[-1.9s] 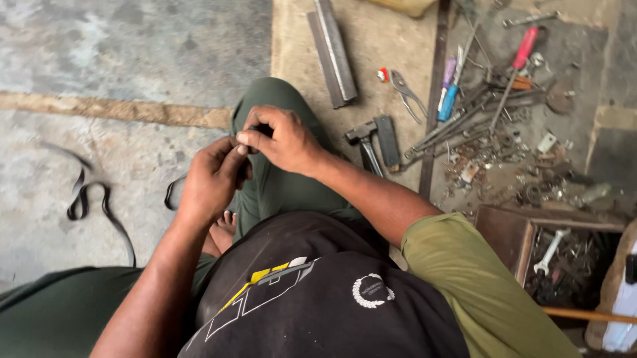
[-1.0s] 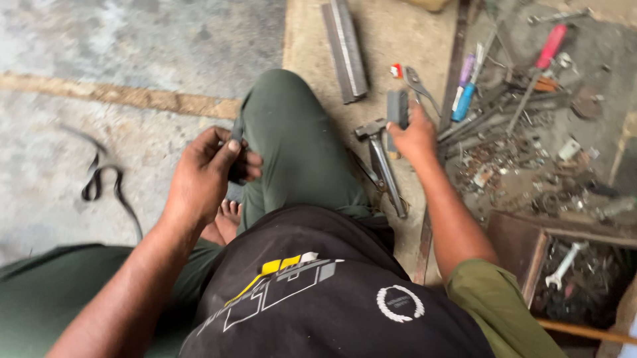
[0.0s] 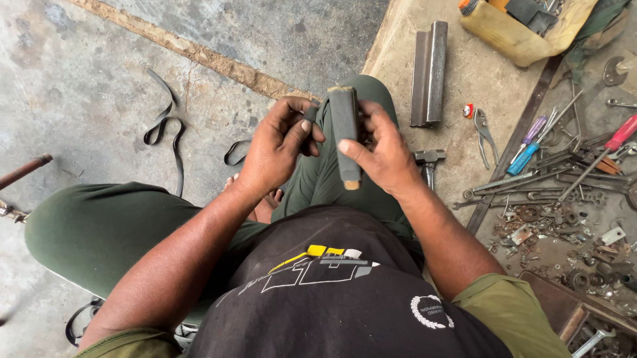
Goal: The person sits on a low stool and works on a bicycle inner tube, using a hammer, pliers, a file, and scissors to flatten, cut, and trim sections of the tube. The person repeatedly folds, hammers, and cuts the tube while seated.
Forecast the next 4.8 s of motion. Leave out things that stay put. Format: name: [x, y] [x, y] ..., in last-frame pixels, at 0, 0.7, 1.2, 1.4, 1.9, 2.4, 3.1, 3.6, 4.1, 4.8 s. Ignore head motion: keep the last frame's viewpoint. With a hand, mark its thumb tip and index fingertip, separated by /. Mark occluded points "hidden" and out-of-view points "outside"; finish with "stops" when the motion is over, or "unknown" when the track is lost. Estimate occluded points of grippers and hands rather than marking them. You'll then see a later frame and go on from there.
black rubber inner tube strip: [310, 118] [309, 106] [290, 116] [316, 120] [300, 105] [288, 103] [301, 110] [291, 98] [280, 109] [295, 89]
grey sandpaper-wrapped wooden block: [345, 136] [344, 123] [307, 137] [354, 54] [340, 61] [291, 115] [334, 52] [297, 113] [282, 125] [355, 52]
left hand: [305, 123]/[311, 115] [305, 117]/[309, 106] [295, 115]/[299, 109] [312, 124]/[316, 115] [293, 117]/[299, 108] [285, 114]/[295, 98] [294, 117]/[300, 105] [288, 107]/[290, 99] [290, 111]/[297, 100] [286, 108]/[295, 77]
right hand: [343, 138]/[357, 95] [337, 121]/[369, 70] [307, 132]/[327, 76] [350, 58]/[384, 22] [340, 76]/[376, 28] [307, 99]/[335, 50] [331, 63]/[369, 16] [309, 101]/[339, 45] [299, 115]/[325, 61] [361, 47]/[387, 4]

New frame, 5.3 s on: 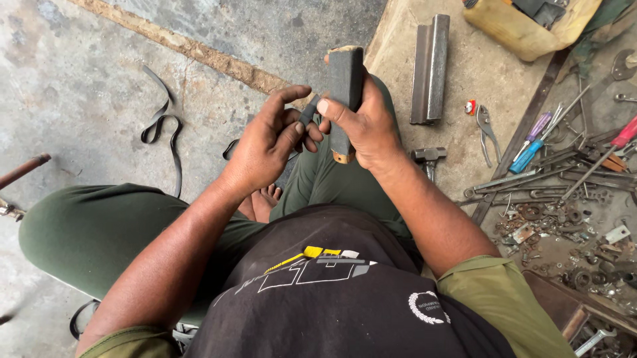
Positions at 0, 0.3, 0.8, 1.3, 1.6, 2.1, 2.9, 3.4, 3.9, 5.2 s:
black rubber inner tube strip: [307, 115] [310, 124] [299, 113] [295, 124] [320, 125] [305, 114] [321, 123] [304, 112] [291, 120] [223, 98]
grey sandpaper-wrapped wooden block: [344, 102] [339, 103] [345, 101] [315, 154] [357, 76] [337, 118] [361, 79] [337, 123] [313, 154] [430, 103]
left hand: [299, 124]/[307, 89] [304, 128]/[313, 103] [294, 118]/[297, 118] [299, 122]/[299, 112] [311, 131]/[312, 122] [298, 129]/[301, 119] [312, 133]/[317, 122] [298, 125]/[307, 111] [296, 126]/[303, 110] [216, 70]/[217, 61]
right hand: [324, 107]/[333, 66] [321, 111]/[329, 70] [331, 106]/[337, 72] [313, 143]/[336, 89] [350, 76]/[385, 31] [336, 114]/[369, 64] [361, 78]/[397, 36] [335, 119]/[364, 77] [311, 142]/[331, 85] [420, 126]/[456, 84]

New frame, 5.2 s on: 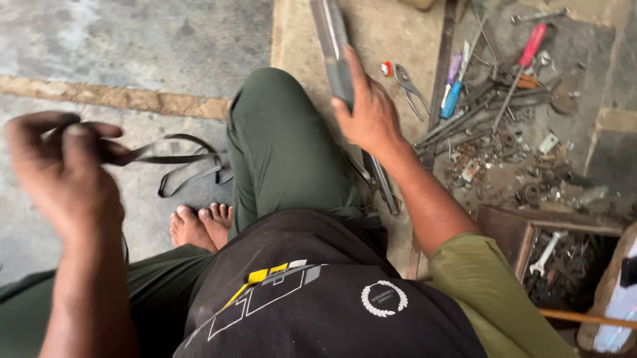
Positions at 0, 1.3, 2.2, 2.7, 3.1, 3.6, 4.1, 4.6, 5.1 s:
black rubber inner tube strip: [114, 154] [239, 149] [244, 145] [244, 145] [250, 149] [241, 143] [258, 130] [241, 130] [219, 116]
grey sandpaper-wrapped wooden block: [341, 85] [394, 141] stops
small red glue tube: [386, 69] [386, 69] [386, 69] [386, 69] [386, 69] [384, 68] [274, 136] [254, 151] [237, 138]
left hand: [93, 128]/[88, 118] [236, 154]/[245, 162] [236, 149]/[245, 157] [241, 152]/[245, 149] [245, 156]/[256, 166] [239, 147]/[252, 154] [257, 131]/[267, 135] [240, 137]/[249, 140] [221, 128]/[234, 128]
right hand: [342, 108]/[359, 58] [239, 133]/[247, 136] [258, 136]/[253, 129] [250, 134]/[254, 134] [278, 118]/[280, 119] [380, 70]/[384, 63] [280, 154]/[277, 141] [295, 132]/[296, 109] [409, 103]/[417, 93]

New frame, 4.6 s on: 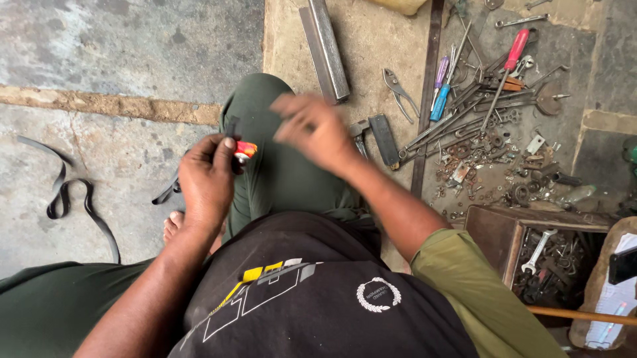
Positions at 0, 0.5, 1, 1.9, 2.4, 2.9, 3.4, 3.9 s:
black rubber inner tube strip: [231, 130] [208, 117] [216, 114] [225, 127] [235, 136] [238, 136] stops
small red glue tube: [244, 150] [227, 138] [234, 136] [241, 145] [245, 116] stops
metal pliers: [399, 92] [397, 89] [311, 103] [275, 149] [276, 121] [275, 119] [280, 119] [281, 117]
left hand: [230, 137]/[239, 140] [211, 128]/[223, 128] [216, 125]/[224, 125] [220, 139]/[226, 136] [234, 144]/[244, 134] stops
right hand: [284, 132]/[284, 110] [397, 104]/[405, 95] [309, 118]/[304, 99] [281, 156]/[286, 144] [280, 129]/[289, 115] [280, 126]/[288, 115] [285, 124]/[290, 113] [289, 109]/[293, 107]

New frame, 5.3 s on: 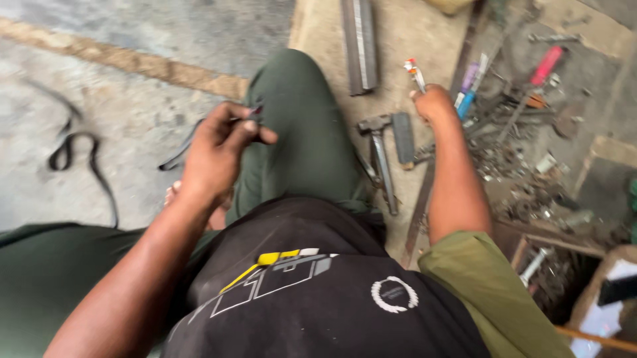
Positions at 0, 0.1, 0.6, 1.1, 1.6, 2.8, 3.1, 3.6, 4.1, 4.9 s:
black rubber inner tube strip: [254, 114] [258, 116] [268, 116] [290, 126] [289, 127] stops
grey sandpaper-wrapped wooden block: [403, 139] [403, 139] [406, 113] [295, 125] [295, 132] stops
small red glue tube: [410, 67] [413, 77] [410, 83] stops
metal pliers: [421, 85] [424, 92] [416, 107] stops
left hand: [254, 122]/[255, 118] [253, 126]/[254, 123] [264, 121]/[264, 123] [282, 131]/[282, 128] [282, 132]/[280, 129] stops
right hand: [410, 91]/[418, 99] [414, 94]/[424, 100] [396, 125]/[417, 106] [297, 146]/[306, 110] [324, 127]/[292, 119] [325, 123]/[297, 121] [310, 131]/[295, 113] [302, 162]/[292, 128] [304, 155]/[298, 118] [303, 161]/[298, 122]

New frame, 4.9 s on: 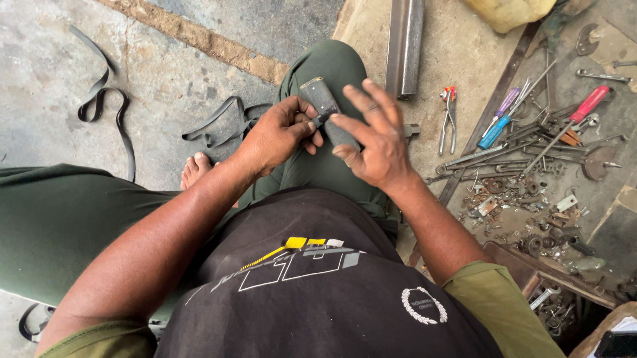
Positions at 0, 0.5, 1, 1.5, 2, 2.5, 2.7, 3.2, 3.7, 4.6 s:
black rubber inner tube strip: [320, 119] [321, 119] [320, 119] [320, 120] [320, 119] [320, 121] [319, 120] [318, 120] [323, 116] [216, 13]
grey sandpaper-wrapped wooden block: [331, 119] [331, 119] [331, 119] [331, 119] [331, 119] [331, 119] [331, 119] [331, 119] [331, 119] [430, 123]
left hand: [313, 122]/[316, 118] [314, 121]/[315, 117] [314, 121]/[315, 117] [314, 121]/[317, 117] [313, 122]/[317, 118] [315, 120]/[317, 116] [316, 120]/[317, 118] [314, 121]/[317, 118] [314, 120]/[318, 117] [217, 37]/[208, 30]
right hand: [334, 150]/[334, 111] [328, 156]/[329, 120] [329, 156]/[328, 117] [332, 148]/[336, 110] [329, 150]/[336, 107] [321, 156]/[326, 116] [319, 159]/[326, 118] [319, 157]/[324, 115] [328, 146]/[340, 105] [422, 135]/[457, 109]

